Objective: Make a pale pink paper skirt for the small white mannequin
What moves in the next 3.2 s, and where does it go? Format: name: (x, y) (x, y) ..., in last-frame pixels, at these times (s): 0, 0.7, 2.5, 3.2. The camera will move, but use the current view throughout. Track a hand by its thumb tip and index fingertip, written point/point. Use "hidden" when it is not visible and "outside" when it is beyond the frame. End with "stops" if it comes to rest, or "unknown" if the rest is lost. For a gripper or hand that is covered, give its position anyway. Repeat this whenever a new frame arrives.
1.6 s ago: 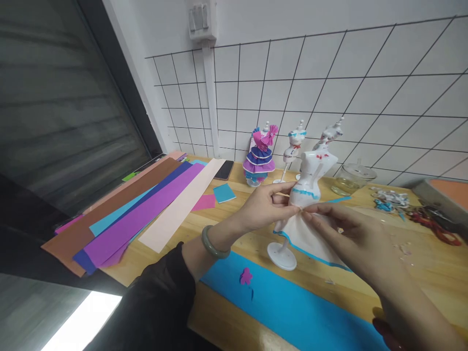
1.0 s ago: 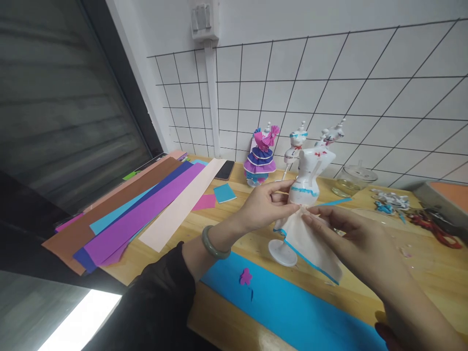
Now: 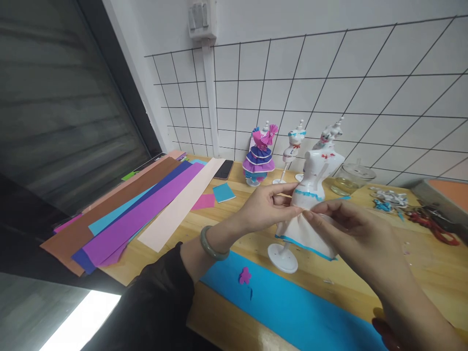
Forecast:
small white mannequin with blue waist trim: (309, 192) (297, 195) (277, 195) (278, 193)
pale pink paper skirt with blue hem: (304, 233) (307, 232) (274, 213) (277, 213)
left hand: (310, 211)/(310, 186) (299, 205)/(287, 178) (283, 202)/(281, 197) (283, 200)/(282, 196)
right hand: (306, 212)/(313, 218) (305, 209)/(308, 212) (287, 222)/(278, 211) (289, 218)/(283, 205)

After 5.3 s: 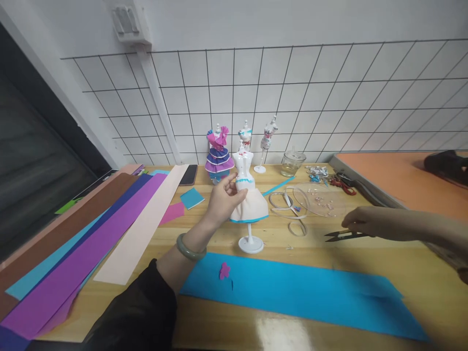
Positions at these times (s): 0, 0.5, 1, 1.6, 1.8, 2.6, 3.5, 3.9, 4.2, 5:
pale pink paper skirt with blue hem: (250, 206) (250, 204) (249, 200) (252, 205) (251, 207) (250, 204) (253, 211) (253, 213) stops
yellow and black thread snips: (347, 235) (324, 242) (290, 253) (275, 240) (275, 240) (270, 238) (269, 234) (270, 232) (270, 231) (269, 228)
left hand: (249, 191)/(239, 172) (246, 188)/(239, 175) (242, 184)/(227, 166) (245, 187)/(228, 161) (245, 187)/(226, 160) (243, 185)/(225, 157) (248, 190)/(230, 159) (250, 192)/(233, 161) stops

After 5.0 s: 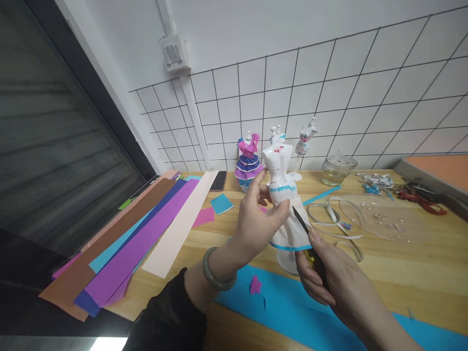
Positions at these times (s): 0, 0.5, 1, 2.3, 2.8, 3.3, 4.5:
pale pink paper skirt with blue hem: (291, 228) (293, 228) (293, 227) (294, 227) (281, 213) (284, 217) (279, 221)
yellow and black thread snips: (311, 245) (313, 243) (313, 242) (315, 241) (321, 253) (341, 257) (344, 258)
left hand: (288, 202)/(266, 169) (292, 200)/(267, 169) (291, 198)/(270, 170) (290, 204)/(269, 167) (279, 197)/(260, 166) (281, 200)/(272, 175) (279, 201)/(270, 174)
right hand: (304, 229)/(316, 281) (310, 226)/(319, 279) (309, 226)/(318, 278) (309, 222)/(325, 274) (322, 237)/(315, 272) (342, 257)/(339, 255) (303, 217)/(310, 223)

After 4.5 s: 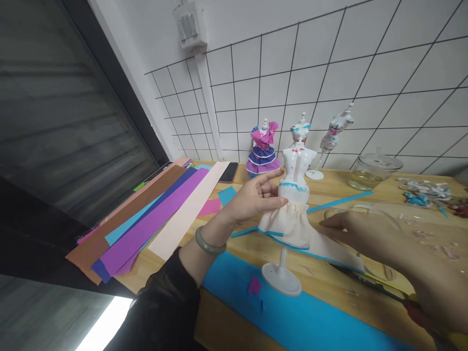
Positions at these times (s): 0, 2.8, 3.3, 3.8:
small white mannequin with blue waist trim: (293, 189) (279, 179) (275, 182) (266, 179)
pale pink paper skirt with blue hem: (289, 224) (305, 208) (296, 205) (289, 198)
flat pale pink paper piece with blue edge: (335, 253) (291, 241) stops
left hand: (292, 203)/(285, 170) (284, 178)/(289, 186) (287, 180)/(287, 191) (272, 171)/(275, 186)
right hand: (318, 223)/(326, 230) (328, 199)/(314, 183) (300, 208)/(307, 186) (310, 204)/(321, 206)

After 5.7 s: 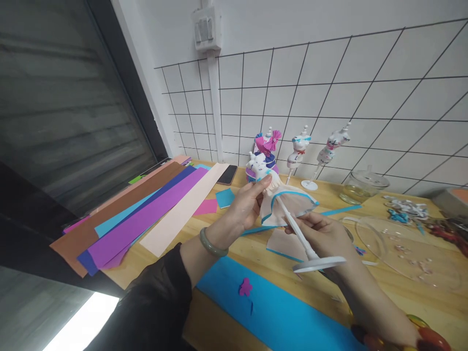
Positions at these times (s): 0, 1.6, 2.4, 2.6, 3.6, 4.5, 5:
small white mannequin with blue waist trim: (268, 181) (268, 179) (266, 177) (264, 176) (265, 177) (271, 182) (306, 211)
pale pink paper skirt with blue hem: hidden hidden hidden (281, 200) (283, 199) (285, 205) (296, 243)
thin blue paper strip: (328, 214) (328, 214) (328, 214) (328, 214) (328, 214) (328, 214) (307, 218)
right hand: (284, 218)/(286, 222) (289, 221)/(285, 231) (287, 222)/(282, 230) (287, 220)/(284, 231) (288, 216)/(285, 226) (286, 222)/(287, 233) (328, 215)/(318, 198)

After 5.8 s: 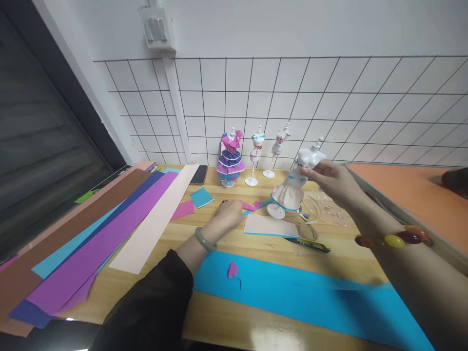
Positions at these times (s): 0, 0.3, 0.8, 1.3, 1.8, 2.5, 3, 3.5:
pale pink paper skirt with blue hem: (280, 203) (284, 198) (276, 194) (275, 199) stops
thin blue paper strip: (257, 207) (255, 207) (252, 207) (255, 209) (250, 209) (235, 207) (235, 207) (247, 204)
left hand: (243, 216)/(243, 217) (242, 216)/(237, 211) (234, 207)/(236, 210) (253, 222)/(250, 219) (239, 213)/(240, 215) (264, 226)/(259, 231) (263, 232)/(258, 235) (241, 206)/(242, 213)

